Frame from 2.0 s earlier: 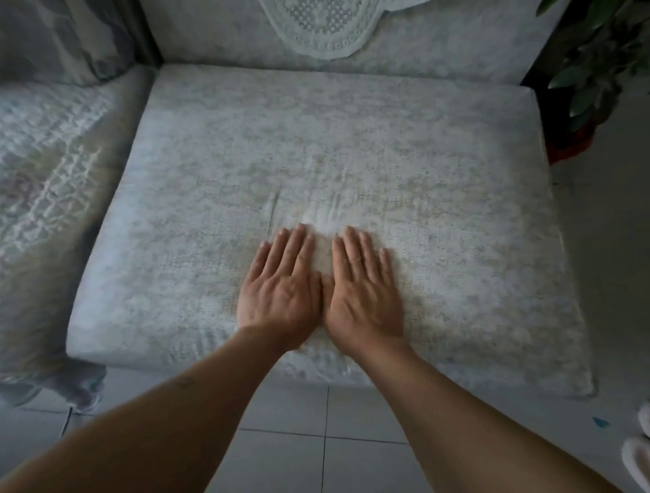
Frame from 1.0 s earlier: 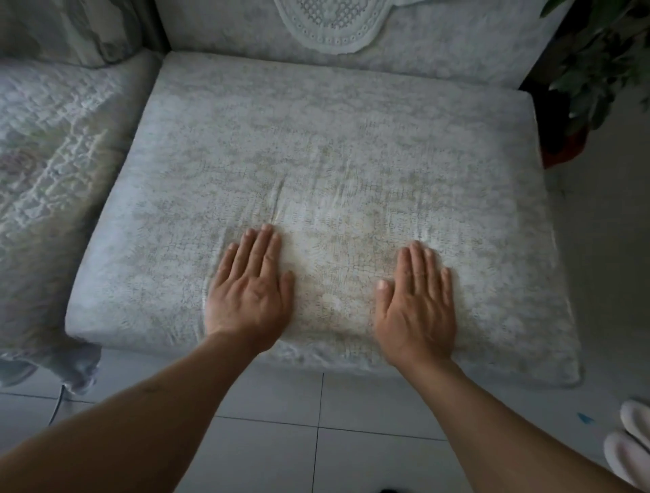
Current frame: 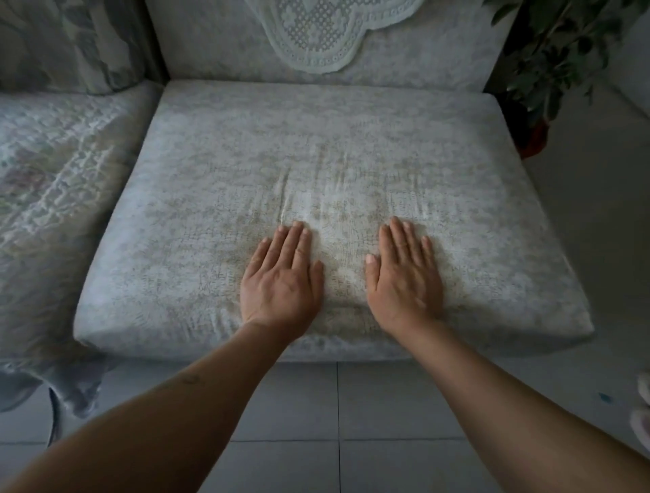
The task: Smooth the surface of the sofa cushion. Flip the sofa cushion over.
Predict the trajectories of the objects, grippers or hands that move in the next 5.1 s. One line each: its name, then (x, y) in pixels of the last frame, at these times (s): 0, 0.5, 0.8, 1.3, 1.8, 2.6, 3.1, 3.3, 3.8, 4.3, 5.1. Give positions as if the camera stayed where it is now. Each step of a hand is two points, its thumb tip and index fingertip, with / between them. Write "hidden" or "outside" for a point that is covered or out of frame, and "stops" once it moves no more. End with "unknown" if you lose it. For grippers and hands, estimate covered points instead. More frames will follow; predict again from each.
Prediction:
light grey sofa seat cushion with dark underside: (331, 203) (331, 203) (331, 203) (333, 208) (337, 213) (348, 183) (357, 200) (362, 192) (360, 169) (366, 123) (381, 86)
left hand: (317, 258)/(302, 227) (318, 259)/(305, 226) (327, 294)/(307, 241) (320, 274)/(317, 255) (323, 268)/(306, 281) (346, 50)/(301, 90) (337, 139)/(334, 72) (389, 258)/(351, 170) (324, 219)/(343, 187) (345, 166)/(352, 134) outside
right hand: (372, 254)/(387, 225) (358, 265)/(370, 228) (353, 290)/(367, 243) (375, 277)/(362, 259) (391, 286)/(373, 286) (430, 55)/(429, 79) (421, 83)/(424, 102) (420, 66)/(421, 93) (415, 60)/(411, 87) (387, 163)/(369, 95) outside

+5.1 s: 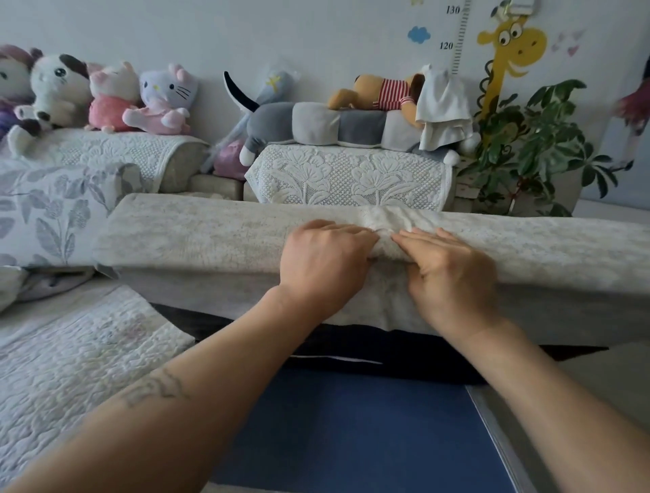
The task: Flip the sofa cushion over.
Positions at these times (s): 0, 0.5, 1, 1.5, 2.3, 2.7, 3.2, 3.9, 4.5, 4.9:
light grey sofa seat cushion with dark underside: (378, 290) (380, 280) (381, 275) (384, 274) (374, 298) (372, 299) (375, 301) (370, 301) stops
left hand: (358, 252)/(358, 249) (374, 222)/(355, 212) (380, 214)/(340, 206) (356, 217)/(341, 197) (357, 181)/(342, 193) (362, 215)/(349, 180) (364, 260)/(355, 239) (354, 243)/(346, 253) (353, 283)/(349, 280) (350, 285)/(349, 286)
right hand: (427, 264)/(402, 232) (414, 230)/(397, 209) (398, 224)/(412, 198) (402, 226)/(407, 202) (404, 188)/(405, 190) (403, 187)/(406, 193) (402, 188)/(404, 192) (393, 255)/(388, 245) (394, 249)/(392, 254) (380, 317)/(390, 284)

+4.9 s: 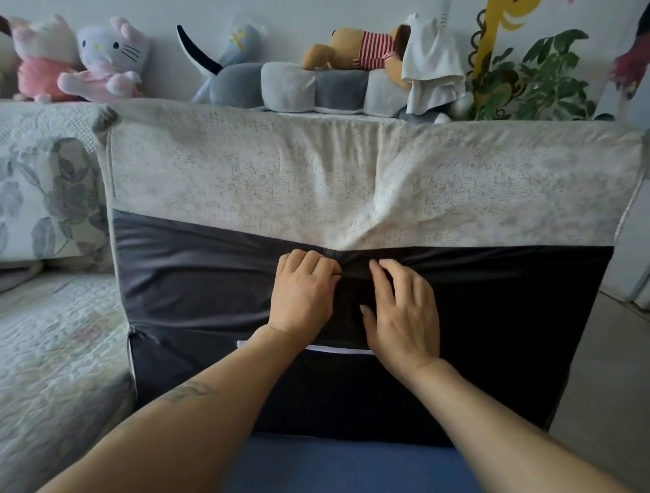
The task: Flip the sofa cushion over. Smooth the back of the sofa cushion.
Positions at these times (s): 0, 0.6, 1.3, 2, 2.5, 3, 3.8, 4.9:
light grey sofa seat cushion with dark underside: (353, 287) (350, 285) (352, 284) (342, 404) (335, 400) stops
left hand: (332, 269)/(331, 271) (326, 310)/(313, 281) (321, 270)/(319, 273) (317, 317)/(319, 323) (320, 338)/(310, 318) (326, 341)/(311, 321) (329, 364)/(316, 339) (333, 336)/(320, 315)
right hand: (368, 305)/(378, 267) (377, 286)/(377, 288) (377, 271)/(383, 273) (372, 312)/(374, 318) (349, 352)/(367, 332) (349, 349)/(367, 328) (354, 360)/(372, 339) (343, 337)/(359, 316)

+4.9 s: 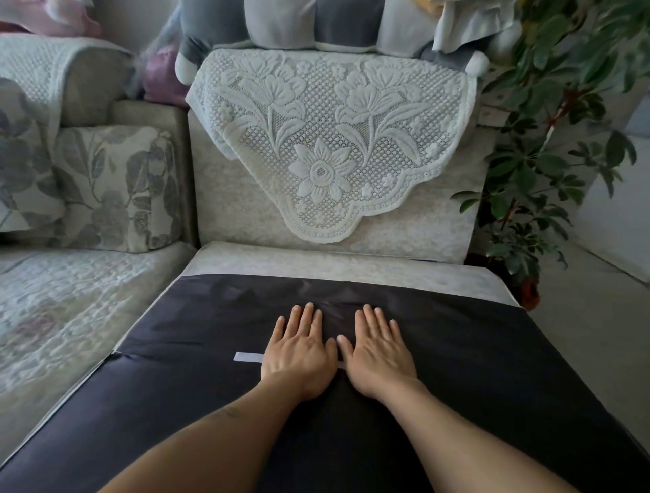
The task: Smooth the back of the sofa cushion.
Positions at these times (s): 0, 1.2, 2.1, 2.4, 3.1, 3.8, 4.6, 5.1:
left hand: (330, 333)/(316, 305) (331, 316)/(318, 291) (326, 274)/(315, 261) (308, 268)/(295, 256) (307, 258)/(299, 246) (247, 253)/(238, 245) (284, 234)/(276, 223) (322, 240)/(313, 228)
right hand: (342, 333)/(361, 306) (350, 321)/(367, 300) (338, 274)/(355, 263) (330, 269)/(347, 260) (324, 258)/(341, 254) (263, 257)/(280, 251) (302, 228)/(314, 222) (335, 232)/(344, 228)

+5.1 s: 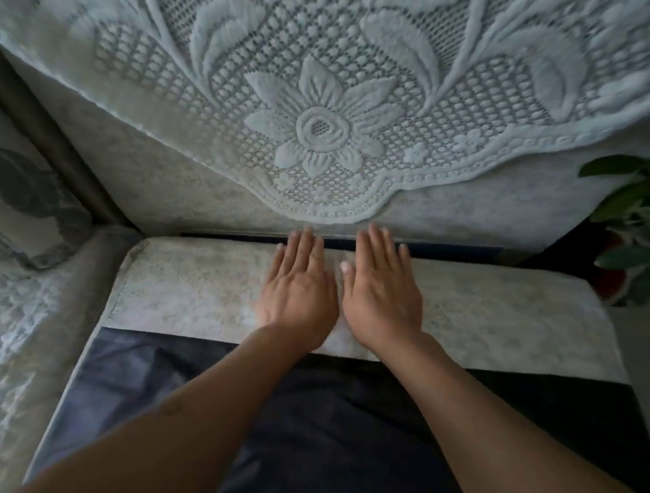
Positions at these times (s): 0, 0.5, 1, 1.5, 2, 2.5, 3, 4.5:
left hand: (327, 263)/(312, 226) (379, 275)/(361, 243) (427, 285)/(401, 256) (468, 299)/(447, 265) (506, 308)/(481, 273) (517, 333)/(493, 291) (526, 404)/(503, 352) (349, 373)/(338, 322)
right hand: (351, 257)/(366, 226) (407, 275)/(415, 247) (449, 292)/(449, 269) (487, 301)/(492, 274) (526, 308)/(531, 282) (544, 340)/(554, 308) (548, 402)/(560, 363) (402, 369)/(409, 341)

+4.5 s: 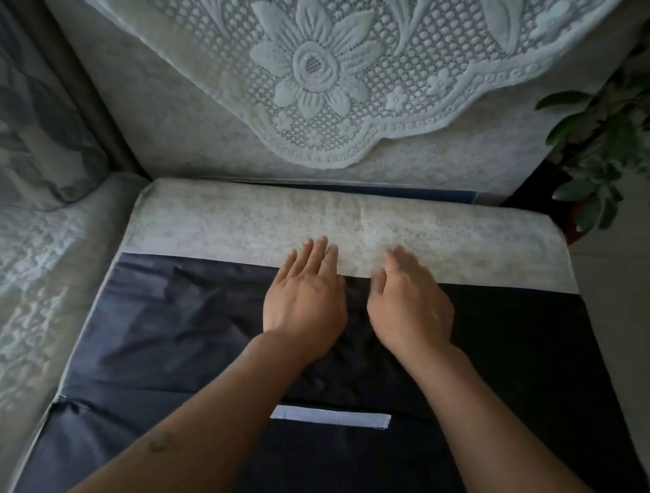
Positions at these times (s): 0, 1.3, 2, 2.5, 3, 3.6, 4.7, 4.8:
left hand: (339, 270)/(330, 234) (182, 278)/(171, 243) (156, 295)/(148, 258) (122, 339)/(128, 301) (135, 369)/(131, 323) (176, 374)/(159, 323) (360, 393)/(340, 343) (359, 392)/(340, 344)
right hand: (383, 265)/(390, 250) (203, 278)/(232, 243) (181, 292)/(209, 256) (154, 330)/(182, 288) (157, 367)/(193, 319) (214, 379)/(243, 328) (395, 394)/(417, 348) (394, 397)/(413, 352)

